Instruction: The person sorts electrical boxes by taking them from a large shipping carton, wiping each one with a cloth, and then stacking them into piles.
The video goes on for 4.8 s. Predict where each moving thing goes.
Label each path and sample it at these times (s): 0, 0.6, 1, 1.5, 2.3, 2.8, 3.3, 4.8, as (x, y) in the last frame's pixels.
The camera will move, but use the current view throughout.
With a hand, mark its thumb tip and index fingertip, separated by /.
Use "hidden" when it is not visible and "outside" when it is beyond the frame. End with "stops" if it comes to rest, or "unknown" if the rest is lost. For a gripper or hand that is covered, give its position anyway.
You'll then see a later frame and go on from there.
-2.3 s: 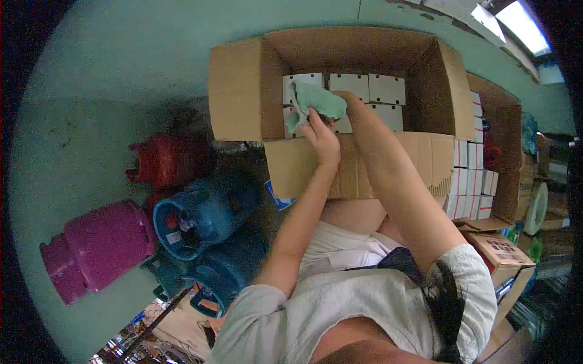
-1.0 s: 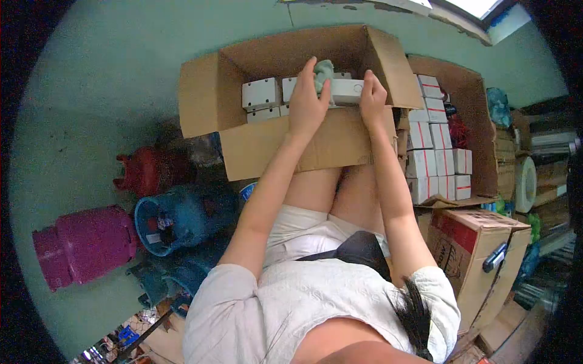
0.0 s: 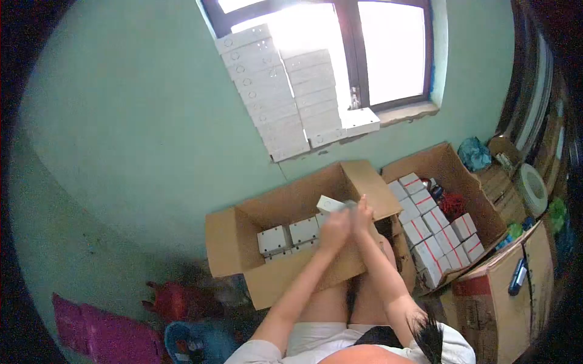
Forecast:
green cloth: (347, 208) (329, 192) (326, 193) (330, 197) (336, 198) (330, 196) (340, 205) (328, 193)
white square electrical box: (333, 207) (345, 209) (344, 206) (350, 208) (333, 188) (341, 195) (335, 198) (347, 208)
left hand: (341, 215)/(341, 207) (341, 206)/(339, 199) (339, 205)/(335, 199) (330, 201)/(326, 194) (341, 204)/(336, 195) (329, 207)/(333, 191) (333, 212)/(338, 199) (338, 202)/(339, 186)
right hand: (365, 195)/(356, 209) (372, 195)/(359, 207) (372, 196)/(362, 207) (380, 195)/(370, 210) (333, 222)/(338, 204) (336, 213)/(339, 209) (334, 218)/(338, 213) (296, 244)/(292, 239)

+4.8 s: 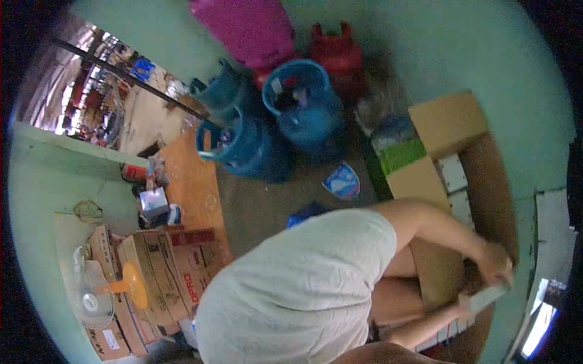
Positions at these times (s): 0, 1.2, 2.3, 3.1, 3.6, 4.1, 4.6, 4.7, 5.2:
green cloth: (504, 278) (497, 290) hidden hidden hidden hidden (468, 303) (474, 309) (496, 266)
white square electrical box: (486, 298) (480, 279) hidden hidden hidden hidden (491, 287) (494, 282) (491, 275)
left hand: (494, 290)/(505, 289) (489, 284)/(500, 290) (479, 294)/(488, 302) (472, 302)/(479, 308) (485, 291)/(493, 294) (482, 300)/(486, 315) (464, 295)/(469, 310) (467, 301)/(474, 317) (486, 269)/(500, 265)
right hand: (464, 232)/(465, 221) (470, 267)/(467, 255) (400, 297)/(398, 283) (408, 291)/(406, 278) (413, 281)/(411, 268) (444, 271)/(442, 259) (496, 296)/(500, 275) (496, 292)/(500, 272) (493, 293)/(498, 284)

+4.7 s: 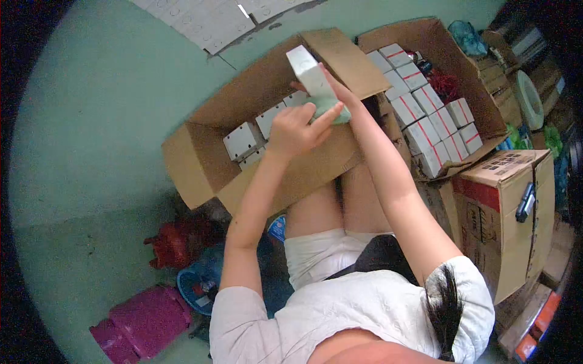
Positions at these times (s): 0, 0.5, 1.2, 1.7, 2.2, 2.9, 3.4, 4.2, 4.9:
green cloth: (330, 111) (282, 92) (303, 101) (286, 84) (286, 77) (292, 61) (317, 80) (414, 143) (459, 106)
white square electrical box: (311, 75) (300, 86) (300, 90) (303, 91) (305, 89) (306, 94) (296, 86) (401, 112) (454, 118)
left hand: (324, 124)/(339, 106) (290, 104)/(279, 88) (302, 110)/(293, 100) (294, 93)/(283, 86) (289, 82)/(279, 81) (299, 77)/(291, 72) (310, 85)/(305, 79) (399, 145)/(416, 135) (453, 103)/(457, 95)
right hand: (321, 64)/(297, 72) (318, 74)/(312, 66) (334, 66)/(303, 73) (327, 66)/(301, 76) (324, 67)/(299, 78) (326, 67)/(299, 77) (330, 65)/(300, 76) (438, 92)/(409, 92) (472, 83)/(449, 92)

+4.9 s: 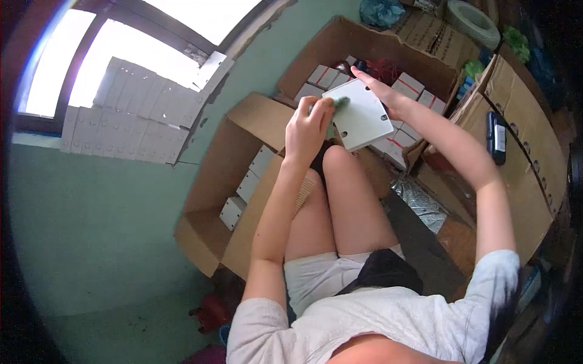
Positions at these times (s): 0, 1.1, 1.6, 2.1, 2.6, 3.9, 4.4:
green cloth: (337, 107) (313, 100) (336, 104) (322, 104) (324, 131) (334, 117) (318, 122)
white square electrical box: (359, 114) (338, 107) (338, 102) (348, 89) (325, 93) (334, 89) (335, 104)
left hand: (330, 109)/(327, 100) (317, 102)/(312, 102) (335, 104)/(328, 100) (318, 105)/(310, 101) (314, 113)/(316, 115) (344, 114)/(326, 115) (325, 121)/(305, 118)
right hand: (353, 69)/(344, 93) (352, 122)/(341, 98) (351, 120)/(342, 97) (355, 116)/(344, 106) (343, 111)/(326, 99) (343, 121)/(337, 100) (341, 128)/(343, 117)

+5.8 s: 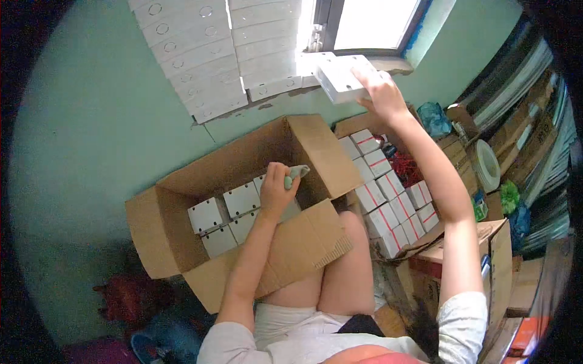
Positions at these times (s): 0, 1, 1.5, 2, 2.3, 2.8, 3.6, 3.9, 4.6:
green cloth: (295, 175) (276, 172) (228, 201) (235, 197) (240, 200) (239, 196) (241, 197) (239, 197) hidden
white square electrical box: (346, 78) (318, 57) (321, 57) (339, 60) (361, 58) (354, 53) (353, 52) (352, 51) (357, 53)
white square electrical box: (313, 67) (313, 67) (313, 67) (332, 76) (354, 72) (350, 66) (347, 66) (346, 65) (355, 67)
left hand: (297, 176)/(286, 174) (271, 170)/(266, 159) (224, 196)/(223, 191) (233, 198)/(232, 191) (237, 198)/(237, 191) (237, 196)/(238, 190) (238, 197)/(239, 189) (237, 197)/(237, 190) (220, 216)/(214, 201)
right hand: (359, 95)/(358, 71) (316, 87)/(314, 44) (334, 60)/(354, 66) (353, 57)/(348, 58) (377, 55)/(368, 55) (369, 47)/(363, 48) (370, 46)/(364, 49) (374, 46)/(367, 48) (364, 210)/(361, 215)

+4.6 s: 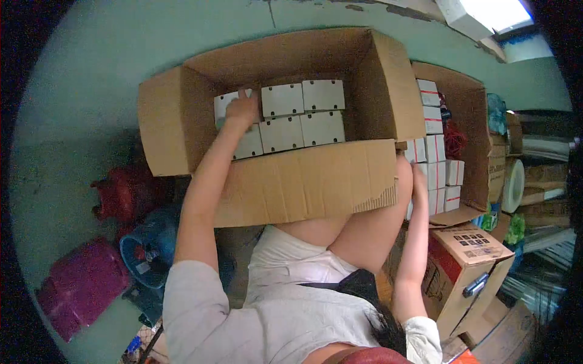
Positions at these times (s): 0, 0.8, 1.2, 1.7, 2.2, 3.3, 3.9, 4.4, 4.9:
green cloth: hidden hidden (399, 161) (442, 155) (431, 126) (435, 133) (439, 143) (442, 158) (435, 137)
white square electrical box: (231, 107) (324, 97) (418, 133) (415, 138) (414, 137) (414, 133) (414, 134) (416, 134) (410, 145)
left hand: (252, 113)/(250, 94) (317, 130)/(338, 65) (395, 167)/(432, 130) (430, 169)/(442, 156) (424, 143)/(430, 125) (423, 147)/(435, 135) (425, 157)/(439, 149) (425, 168)/(440, 160) (432, 140)/(440, 128)
right hand: (409, 162)/(403, 165) (421, 152)/(422, 138) (408, 142)/(426, 134) (406, 146)/(422, 146) (405, 144)/(422, 145) (408, 144)/(420, 145) (404, 144)/(421, 145) (409, 144)/(424, 146) (438, 147)/(428, 134)

